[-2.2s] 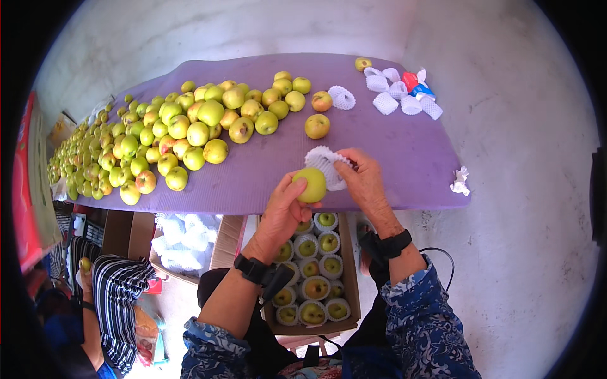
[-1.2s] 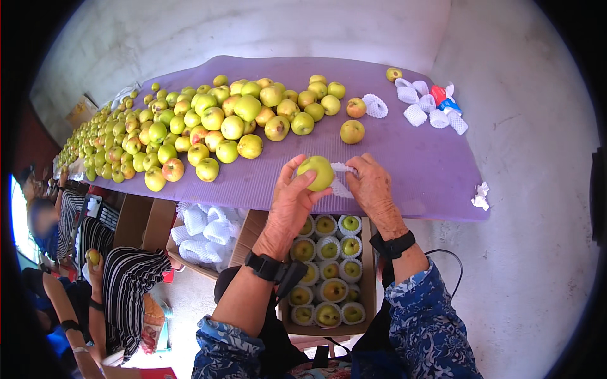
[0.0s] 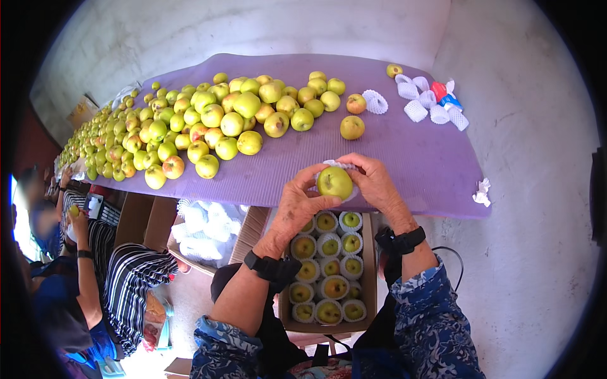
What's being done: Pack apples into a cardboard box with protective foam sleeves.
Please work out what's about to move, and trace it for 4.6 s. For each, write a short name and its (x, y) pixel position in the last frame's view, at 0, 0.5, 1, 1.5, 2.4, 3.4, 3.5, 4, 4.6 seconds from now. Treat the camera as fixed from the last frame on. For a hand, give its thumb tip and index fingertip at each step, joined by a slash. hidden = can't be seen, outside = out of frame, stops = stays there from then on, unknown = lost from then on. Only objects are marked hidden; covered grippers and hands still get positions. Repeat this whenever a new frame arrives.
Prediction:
green apple: (335, 183) (341, 189) (327, 179) (320, 173) (330, 175) (328, 187) (328, 187) (327, 189) (337, 193)
white foam net sleeve: (338, 179) (342, 185) (329, 178) (322, 173) (330, 178) (327, 186) (327, 187) (327, 188) (336, 191)
left hand: (337, 204)/(329, 169) (338, 209)/(333, 172) (333, 197)/(321, 168) (327, 191)/(310, 161) (312, 186)/(309, 170) (324, 182)/(320, 173) (324, 183)/(321, 173) (324, 182)/(319, 172) (335, 199)/(324, 176)
right hand: (344, 169)/(338, 163) (345, 173)/(340, 168) (345, 177)/(341, 164) (339, 177)/(339, 173) (334, 177)/(340, 151) (331, 191)/(328, 169) (331, 191)/(328, 170) (330, 192)/(332, 171) (344, 191)/(339, 172)

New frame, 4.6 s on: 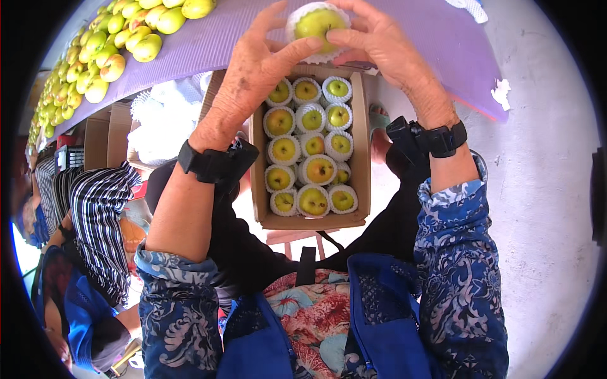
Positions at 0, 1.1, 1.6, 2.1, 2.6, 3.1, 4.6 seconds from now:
green apple: (319, 29) (340, 113) (346, 167) (345, 169) (345, 174) stops
white foam net sleeve: (318, 31) (339, 113) (345, 169) (345, 170) stops
left hand: (316, 42)/(299, 18) (306, 126)/(296, 117) (341, 185)/(354, 173) (326, 195)/(330, 180) (322, 193)/(327, 180) (320, 185)/(327, 180) (150, 242)/(165, 200)
right hand: (330, 33)/(322, 13) (346, 110)/(329, 87) (349, 165)/(330, 148) (347, 163)/(343, 157) (344, 166)/(344, 163) (344, 151)/(340, 146) (294, 254)/(293, 249)

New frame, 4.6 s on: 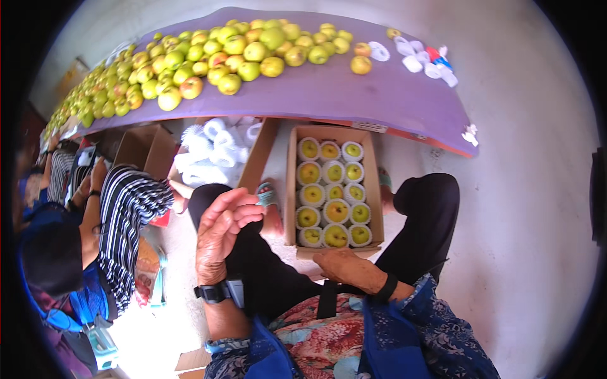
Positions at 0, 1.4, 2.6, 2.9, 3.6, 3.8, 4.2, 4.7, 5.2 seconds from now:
large pale green apple: (273, 38) (273, 38) (273, 38) (273, 38) (273, 38) (273, 38) (273, 38) (273, 38) (283, 48)
left hand: (225, 213)/(243, 189) (224, 204)/(242, 183) (266, 186)/(273, 174) (286, 193)/(287, 181) (270, 90)/(241, 75) (270, 71)/(240, 60) (261, 58)/(238, 53) (277, 57)/(247, 50) (285, 61)/(263, 49)
right hand: (325, 271)/(324, 266) (312, 269)/(308, 260) (325, 268)/(322, 255) (334, 236)/(329, 222) (329, 163)/(322, 150) (329, 166)/(321, 154) (334, 172)/(328, 159) (339, 165)/(335, 159) (338, 164)/(335, 161)

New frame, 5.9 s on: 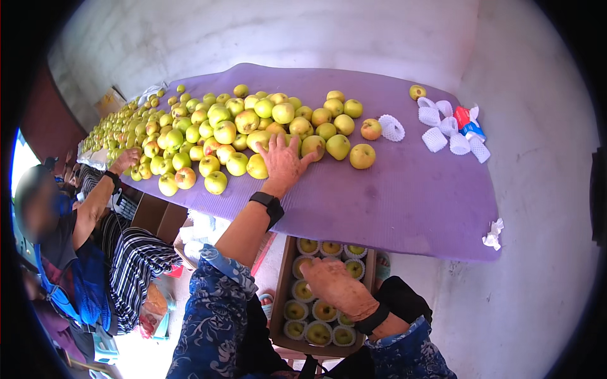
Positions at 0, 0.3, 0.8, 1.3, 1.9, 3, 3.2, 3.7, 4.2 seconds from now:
large pale green apple: (289, 145) (305, 146) (300, 148) (302, 149) (313, 162) stops
yellow apple: (258, 167) (258, 167) (258, 167) (258, 167) hidden hidden (288, 178) (299, 181) (289, 178)
yellow-green apple: (259, 141) (259, 141) (259, 141) (259, 141) (266, 142) (287, 149) (293, 149) (308, 149) (293, 156)
left hand: (313, 157)/(297, 136) (319, 160)/(309, 135) (320, 162)/(309, 140) (324, 163)/(313, 140) (283, 157)/(263, 127) (292, 162)/(280, 141) (299, 162)/(285, 140) (316, 154)/(301, 139) (285, 123)/(263, 109)
right hand: (313, 280)/(310, 272) (314, 283)/(311, 275) (311, 283)/(310, 278) (308, 282)/(308, 281) (310, 284)/(310, 279) (304, 287)/(303, 283) (301, 287)/(300, 283) (307, 270)/(306, 262) (312, 277)/(312, 272)

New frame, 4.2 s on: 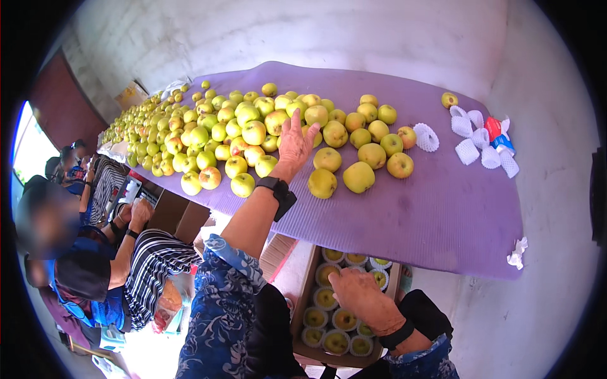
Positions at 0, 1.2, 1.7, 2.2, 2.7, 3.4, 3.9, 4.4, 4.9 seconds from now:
red-blushed yellow apple: (277, 122) (277, 122) (274, 125) (279, 125) (280, 127) (281, 133) (287, 161) (296, 171) (297, 176)
left hand: (318, 127)/(295, 110) (338, 133)/(318, 107) (297, 126)/(279, 107) (303, 128)/(289, 110) (300, 136)/(294, 118) (292, 138)/(294, 129) (306, 172)/(300, 144) (302, 183)/(281, 155) (301, 186)/(284, 166)
right hand: (339, 289)/(339, 284) (328, 297)/(328, 295) (324, 297)/(325, 295) (328, 298)/(329, 294) (327, 299)/(327, 297) (325, 298)/(326, 297) stops

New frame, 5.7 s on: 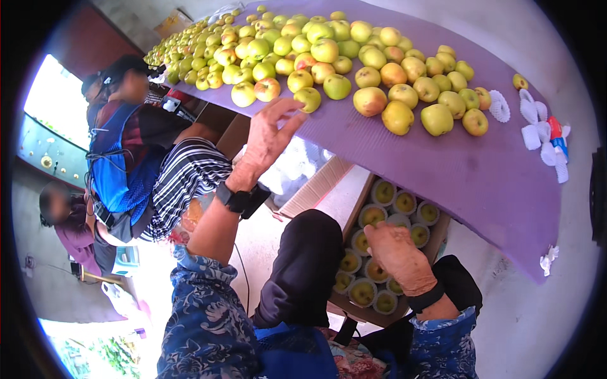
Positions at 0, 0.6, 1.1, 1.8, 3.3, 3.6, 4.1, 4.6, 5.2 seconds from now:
bunch of white foam sleeves: hidden hidden hidden (292, 161) (264, 147) (259, 152) (230, 137) (341, 74) (525, 135)
left hand: (306, 121)/(303, 105) (288, 199)/(282, 181) (292, 171)/(257, 155) (311, 185)/(305, 152) (265, 167)/(262, 153) (260, 161)/(247, 155) (234, 150)/(223, 140) (325, 96)/(316, 66) (511, 146)/(520, 125)
right hand: (373, 244)/(373, 238) (374, 245)/(373, 240) (377, 248)/(375, 245) (373, 261)/(371, 254) (372, 255)/(371, 251) (374, 252)/(372, 249) (374, 250)/(373, 249) (371, 246)/(371, 243) (369, 246)/(371, 243)

